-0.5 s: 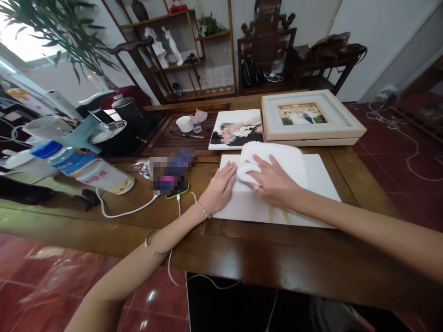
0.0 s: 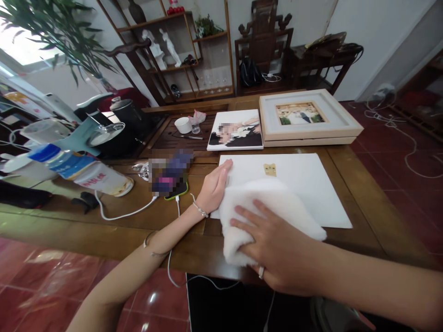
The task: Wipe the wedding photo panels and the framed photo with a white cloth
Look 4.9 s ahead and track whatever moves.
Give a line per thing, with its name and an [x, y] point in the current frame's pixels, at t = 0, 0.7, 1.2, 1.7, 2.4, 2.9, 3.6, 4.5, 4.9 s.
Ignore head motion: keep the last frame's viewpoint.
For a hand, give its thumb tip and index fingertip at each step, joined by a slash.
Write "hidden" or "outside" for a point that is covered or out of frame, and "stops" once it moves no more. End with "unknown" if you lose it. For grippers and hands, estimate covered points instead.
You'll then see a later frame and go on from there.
white fluffy cloth: [270, 217] [247, 165] [272, 159] [291, 165] [318, 172] [323, 186] [311, 161] [278, 161] [276, 205]
left hand: [228, 170]/[236, 163] [236, 182]/[245, 176] [235, 182]/[243, 174] [236, 183]/[244, 175] [236, 183]/[243, 175] [236, 183]/[243, 174] [236, 183]/[242, 173] [235, 181]/[240, 168] [232, 183]/[240, 168]
right hand: [250, 263]/[238, 249] [225, 152]/[231, 161] [244, 150]/[249, 155] unknown

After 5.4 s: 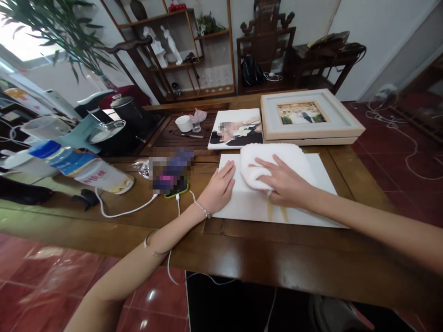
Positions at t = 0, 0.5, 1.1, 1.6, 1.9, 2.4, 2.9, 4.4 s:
white fluffy cloth: [274, 166] [256, 191] [282, 179] [295, 168] [303, 162] [319, 184] [321, 171] [283, 184]
left hand: [235, 180]/[241, 167] [227, 168]/[230, 156] [235, 182]/[240, 170] stops
right hand: [265, 189]/[253, 183] [246, 228]/[233, 222] [264, 173]/[260, 178] unknown

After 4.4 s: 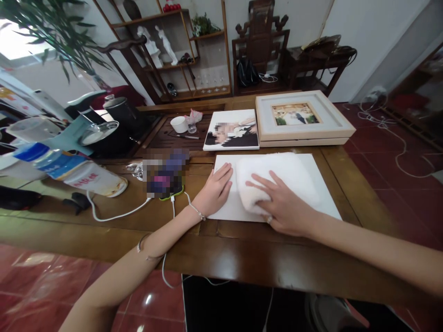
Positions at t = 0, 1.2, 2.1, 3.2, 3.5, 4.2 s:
white fluffy cloth: [276, 184] [274, 208] [257, 216] [260, 164] [314, 166] [327, 172]
left hand: [231, 183]/[237, 171] [228, 184]/[237, 171] [219, 166]/[228, 161] [232, 184]/[239, 172] [231, 183]/[233, 169] [211, 162]/[209, 152]
right hand: [265, 213]/[253, 207] [258, 247]/[246, 235] [246, 261]/[236, 249] [245, 161]/[248, 169] [303, 166]/[316, 175] [312, 172]/[323, 180]

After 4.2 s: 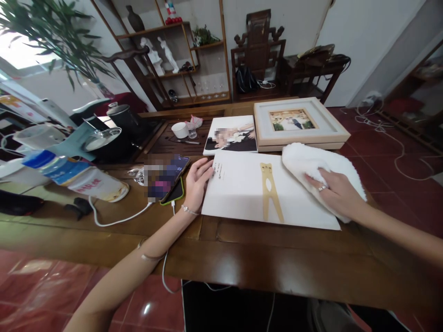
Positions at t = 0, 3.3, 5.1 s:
white fluffy cloth: [322, 176] [343, 195] [343, 195]
large dark wedding photo panel with white back: [270, 189] [248, 212] [223, 172]
left hand: [211, 166]/[208, 157] [221, 174]/[231, 178] [193, 133]/[199, 131]
right hand: [308, 176]/[319, 184] [277, 273]/[249, 245] [238, 193]/[221, 179]

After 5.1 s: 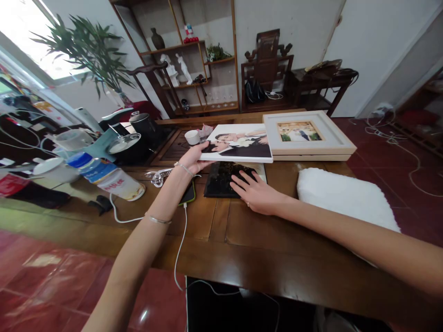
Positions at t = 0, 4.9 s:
white fluffy cloth: [346, 201] [386, 197]
wood-framed wedding photo: [303, 132] [258, 233]
left hand: [209, 142]/[213, 141] [215, 232]/[213, 227]
right hand: [247, 199]/[231, 185] [381, 189]/[405, 177]

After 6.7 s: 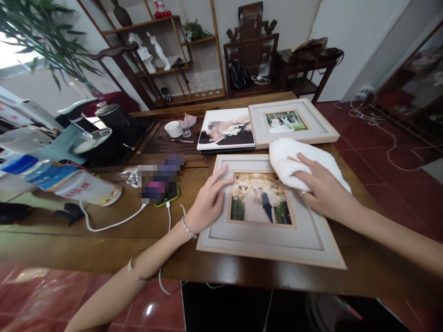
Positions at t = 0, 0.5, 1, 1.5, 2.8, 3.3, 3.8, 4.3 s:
white fluffy cloth: [305, 167] [301, 163] [301, 165] [280, 194] [293, 176] [296, 207] [287, 156] [289, 214]
left hand: [224, 192]/[239, 182] [220, 185]/[227, 172] [219, 186]/[230, 174] [221, 186]/[230, 174] [229, 192]/[233, 176] stops
right hand: [307, 189]/[286, 177] [303, 186]/[285, 175] [295, 190]/[276, 182] [281, 227]/[253, 218] [289, 191]/[266, 180] [294, 241]/[260, 230] [289, 183]/[265, 178] [287, 256]/[266, 253]

